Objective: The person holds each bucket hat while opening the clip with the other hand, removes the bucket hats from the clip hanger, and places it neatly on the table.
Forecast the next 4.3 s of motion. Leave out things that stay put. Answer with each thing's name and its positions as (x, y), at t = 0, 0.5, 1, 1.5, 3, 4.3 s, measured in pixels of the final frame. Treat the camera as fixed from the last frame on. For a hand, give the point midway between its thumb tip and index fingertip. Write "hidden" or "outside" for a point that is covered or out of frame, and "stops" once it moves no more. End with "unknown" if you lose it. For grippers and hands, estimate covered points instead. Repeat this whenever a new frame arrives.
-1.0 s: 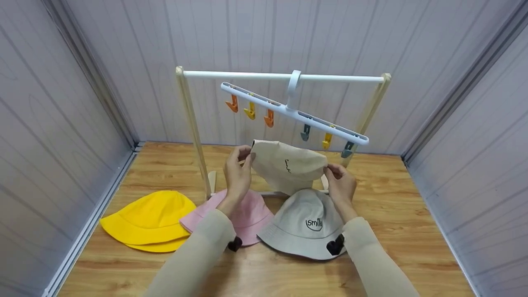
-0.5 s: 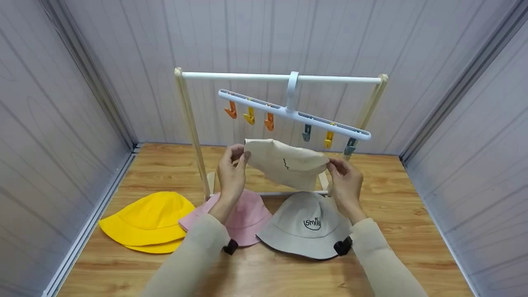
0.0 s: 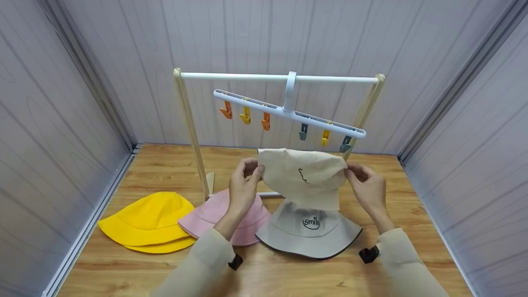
cream bucket hat with black script: (304, 176) (329, 188) (349, 201) (371, 216) (376, 232) (369, 234)
left hand: (259, 164) (283, 178) (303, 194) (323, 210) (336, 236) (337, 242)
right hand: (343, 166) (368, 170) (383, 179) (401, 190) (397, 203) (387, 204)

